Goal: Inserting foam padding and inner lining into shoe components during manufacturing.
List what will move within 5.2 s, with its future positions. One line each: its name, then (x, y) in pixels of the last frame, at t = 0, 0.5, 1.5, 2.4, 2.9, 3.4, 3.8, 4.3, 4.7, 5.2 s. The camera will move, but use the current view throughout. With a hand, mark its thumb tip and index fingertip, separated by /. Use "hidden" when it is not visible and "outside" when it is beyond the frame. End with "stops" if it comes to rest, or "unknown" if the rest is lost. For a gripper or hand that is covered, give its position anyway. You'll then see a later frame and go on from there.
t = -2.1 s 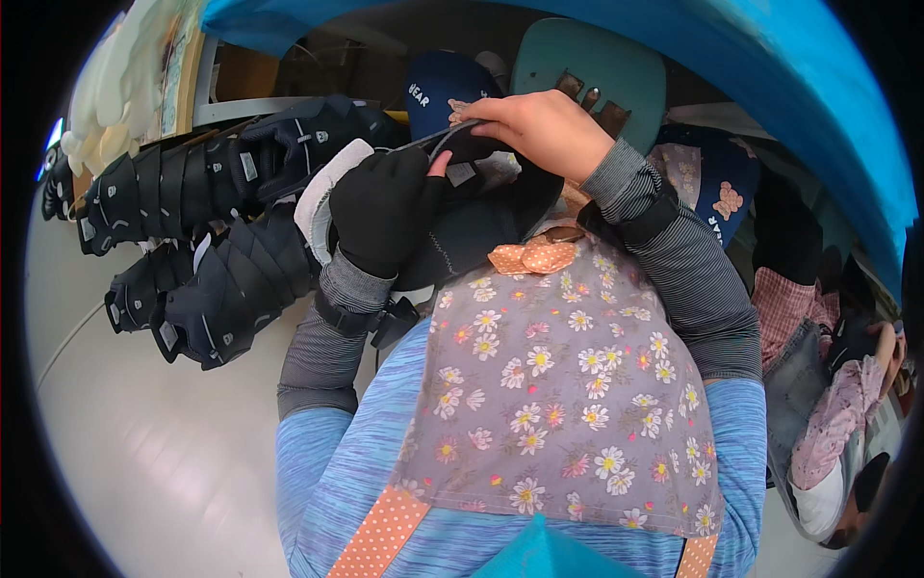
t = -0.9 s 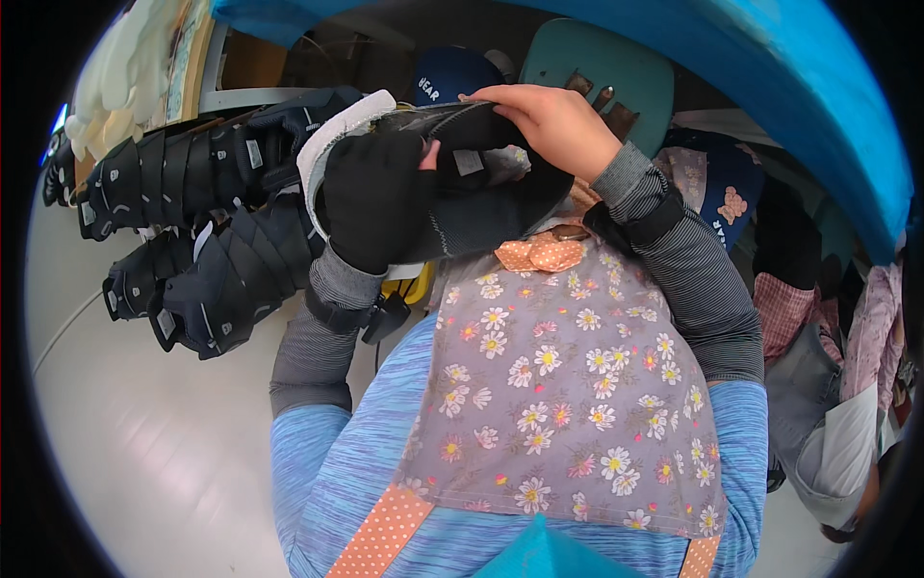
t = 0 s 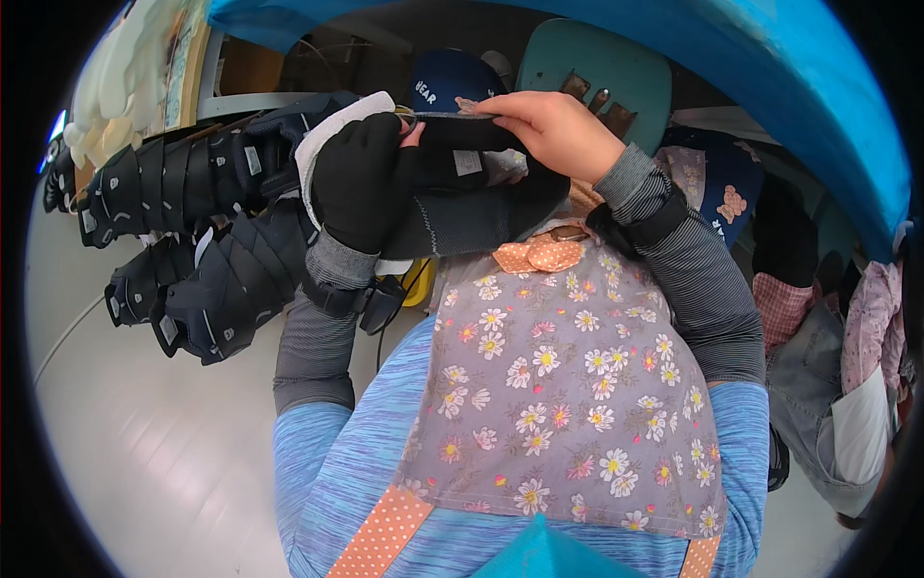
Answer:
navy and black shoe upper with white trim: (437, 184) (432, 177) (416, 189) (261, 89) (281, 10) (292, 51) (305, 163) (638, 23) (680, 48) (803, 77)
left hand: (416, 132)/(402, 130) (394, 145)/(365, 146) (359, 151)/(342, 161) (291, 109)/(267, 11) (476, 36)/outside unknown
right hand: (498, 117)/(480, 100) (445, 121)/(458, 107) (428, 141)/(438, 107) outside (505, 63)/outside (524, 64)/outside (446, 42)/outside outside (564, 74)/(570, 57) (613, 80)/(603, 57)

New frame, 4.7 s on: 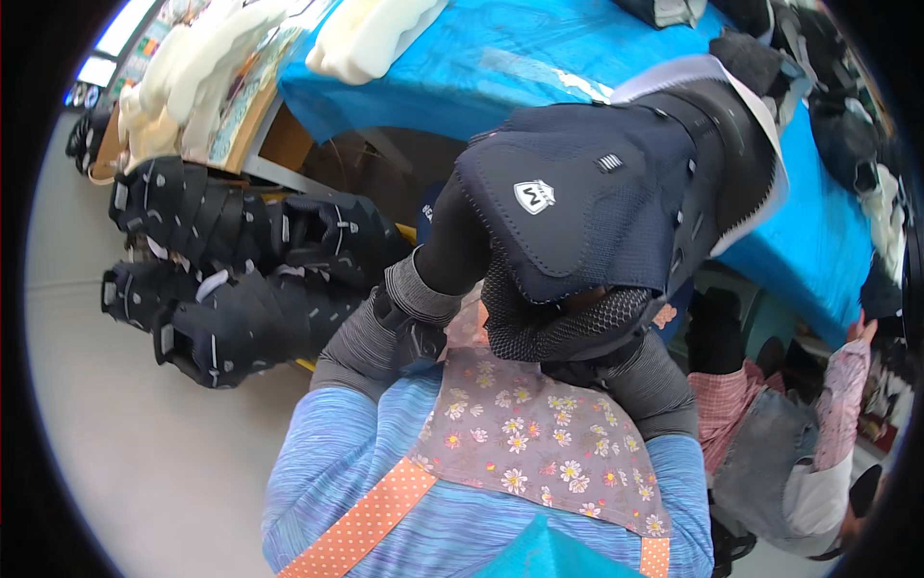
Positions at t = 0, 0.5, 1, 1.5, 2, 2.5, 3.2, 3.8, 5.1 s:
navy and black shoe upper with white trim: (614, 202) (687, 208) (636, 232) (625, 247) (644, 242) (625, 245) (624, 240) (624, 238) (648, 233)
left hand: (497, 192)/(509, 154) (563, 266)/(559, 239) (540, 302)/(544, 279) (549, 272)/(555, 242) (546, 208)/(556, 199) (535, 212)/(536, 150) (511, 207)/(520, 159) (529, 183)/(541, 188) (508, 201)/(525, 178)
right hand: (540, 222)/(545, 208) (569, 226)/(566, 209) (554, 230)/(556, 209) (585, 253)/(587, 220) (561, 251)/(564, 219) (535, 245)/(543, 212) (534, 274)/(534, 248) (549, 275)/(550, 257) (539, 270)/(557, 252)

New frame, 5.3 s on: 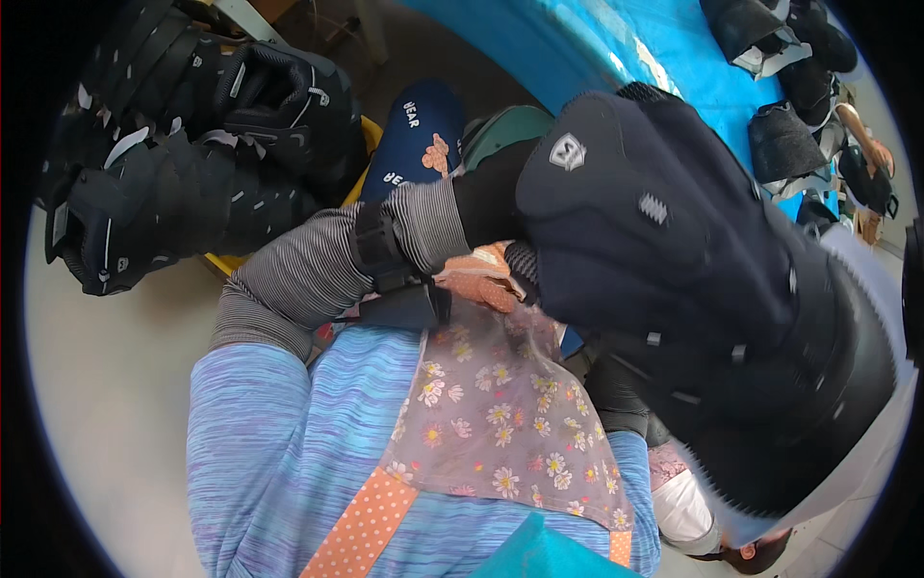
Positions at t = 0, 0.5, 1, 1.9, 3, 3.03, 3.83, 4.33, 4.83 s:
navy and black shoe upper with white trim: (715, 296) (704, 266) (695, 315) (674, 333) (672, 326) (673, 326) (659, 341) (667, 348) (655, 343)
left hand: (587, 176)/(599, 160) (590, 229)/(575, 208) (591, 214)/(592, 198) (578, 306)/(597, 285) (586, 292)/(584, 268) (583, 287)/(580, 265) (573, 296)/(564, 261) (584, 291)/(587, 258) (579, 288)/(584, 254)
right hand: (624, 226)/(630, 211) (616, 211)/(601, 197) (687, 250)/(687, 225) (707, 205)/(683, 201) (719, 196)/(704, 178) (730, 215)/(721, 186) (603, 276)/(630, 259) (610, 278)/(632, 265) (605, 275)/(621, 273)

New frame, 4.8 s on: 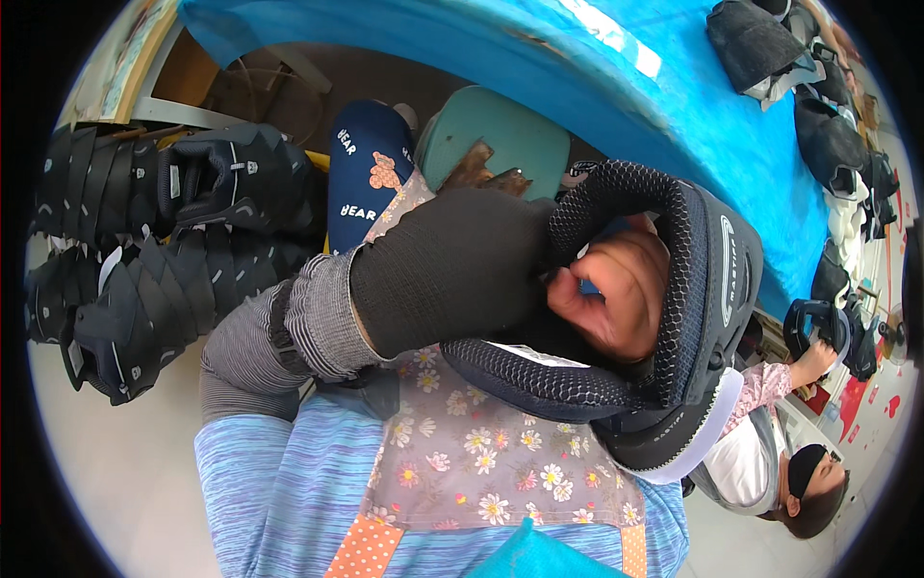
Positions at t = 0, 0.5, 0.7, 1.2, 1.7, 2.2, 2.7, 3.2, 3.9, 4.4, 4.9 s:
navy and black shoe upper with white trim: (638, 325) (628, 312) (631, 315) (639, 312) (655, 324) (661, 323) (660, 339) (662, 322) (657, 306) (673, 331) (654, 346)
left hand: (536, 283)/(536, 242) (522, 276)/(528, 233) (525, 281)/(538, 228) (533, 269)/(555, 197) (581, 289)/(580, 253) (591, 293)/(566, 257) (596, 260)/(585, 223) (607, 243)/(591, 233) (592, 248)/(565, 214) (597, 324)/(580, 282) (567, 338)/(560, 296)
right hand: (562, 261)/(571, 258) (586, 239)/(597, 221) (570, 245)/(576, 225) (588, 231)/(599, 219) (585, 237)/(647, 131) (667, 195)/(641, 175) (641, 192)/(638, 189) (642, 166)/(638, 168) (665, 193)/(664, 148) (658, 217)/(640, 187) (565, 226)/(577, 163)

